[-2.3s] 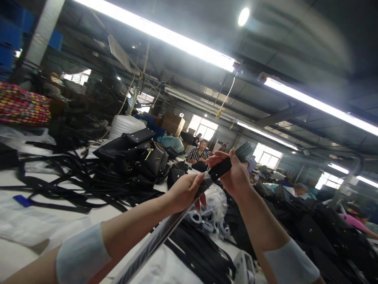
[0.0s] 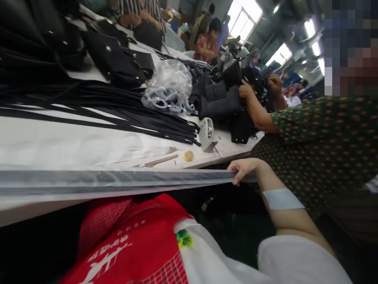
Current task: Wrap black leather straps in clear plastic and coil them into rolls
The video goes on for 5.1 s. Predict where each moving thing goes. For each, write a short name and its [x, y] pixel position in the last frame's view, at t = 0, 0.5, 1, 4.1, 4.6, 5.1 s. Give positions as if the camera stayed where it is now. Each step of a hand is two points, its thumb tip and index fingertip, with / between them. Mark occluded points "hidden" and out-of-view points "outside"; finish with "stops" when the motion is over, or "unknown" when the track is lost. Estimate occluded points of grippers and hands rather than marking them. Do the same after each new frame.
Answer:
black strap in clear plastic sleeve: [124, 177] [109, 137] [117, 140] [76, 185] hidden [67, 271]
black strap in clear plastic sleeve: [124, 189] [105, 135] [84, 107] stops
right hand: [238, 186]/[235, 183] [219, 161]/[220, 162] [98, 85]/[98, 83] [82, 170]/[62, 178] unknown

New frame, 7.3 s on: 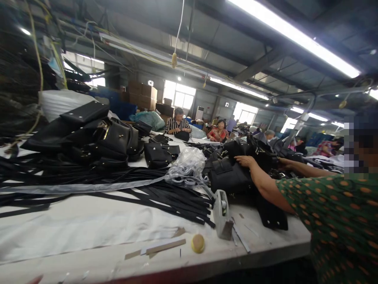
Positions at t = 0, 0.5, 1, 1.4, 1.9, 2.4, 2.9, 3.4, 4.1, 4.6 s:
narrow paper strip: [165, 247] [165, 247] [165, 247] [165, 247] [165, 247] [165, 247] [155, 252] [159, 253] outside outside

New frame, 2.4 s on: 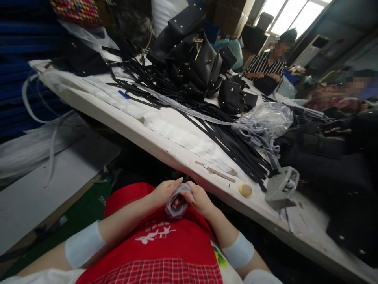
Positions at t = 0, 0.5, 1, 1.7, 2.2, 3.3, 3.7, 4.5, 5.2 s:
black strap in clear plastic sleeve: [178, 202] [183, 213] [181, 210] [177, 210] [177, 212] [181, 215] [180, 215] [181, 215] [198, 205]
narrow paper strip: [222, 175] [216, 172] [216, 174] [178, 209] [185, 207] [187, 198] [186, 193] [186, 200] [202, 197]
left hand: [184, 179]/[183, 197] [187, 195]/[192, 197] [186, 191]/[190, 193] [183, 191]/[186, 193] [184, 193]/[187, 197] [186, 203]/[186, 208] [185, 197]/[184, 205] [189, 204]/[185, 201] unknown
right hand: [179, 193]/[182, 195] [221, 176]/[220, 173] [222, 176]/[222, 177] [188, 220]/[187, 216] [186, 207]/[191, 212] [183, 194]/[186, 199] [184, 192]/[185, 195] [189, 202]/[187, 202] [307, 198]/[296, 199]

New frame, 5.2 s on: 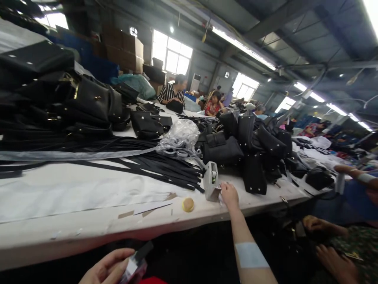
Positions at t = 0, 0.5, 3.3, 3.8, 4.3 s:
black strap in clear plastic sleeve: outside [134, 265] hidden hidden hidden
narrow paper strip: [122, 274] [135, 257] hidden hidden hidden
right hand: [221, 182]/[218, 187] [218, 196]/[217, 204] [191, 141]/[194, 140] [192, 139]/[195, 139] [193, 137]/[196, 137]

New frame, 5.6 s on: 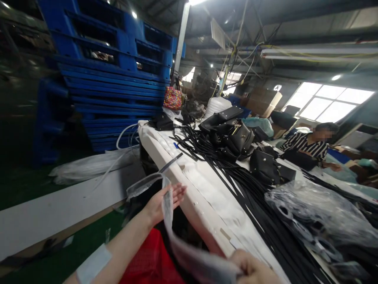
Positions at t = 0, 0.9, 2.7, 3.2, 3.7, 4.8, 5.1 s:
black strap in clear plastic sleeve: [168, 213] [198, 253] hidden [191, 212] [203, 225] [177, 179] [191, 196]
left hand: [169, 186]/[181, 189] [198, 259]/[191, 276] unknown

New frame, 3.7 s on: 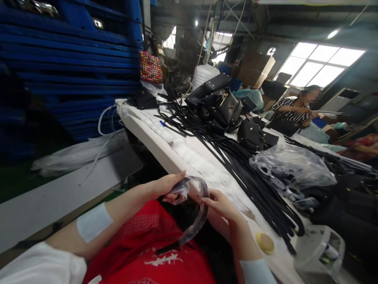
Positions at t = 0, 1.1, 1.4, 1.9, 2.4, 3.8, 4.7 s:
black strap in clear plastic sleeve: [192, 189] [162, 153] [177, 167] [189, 196] [192, 224] [185, 238] [185, 238]
narrow paper strip: [235, 209] [235, 209] [235, 209] [235, 209] [235, 209] [230, 202] [231, 199]
left hand: [187, 173]/[183, 201] [160, 137]/[161, 153] [177, 144]/[187, 153] [194, 182]/[187, 204] [198, 205]/[201, 209] [192, 217]/[191, 226] [193, 217]/[192, 227]
right hand: [201, 200]/[199, 200] [193, 195]/[192, 199] [174, 202]/[170, 210] [199, 195]/[199, 201] unknown

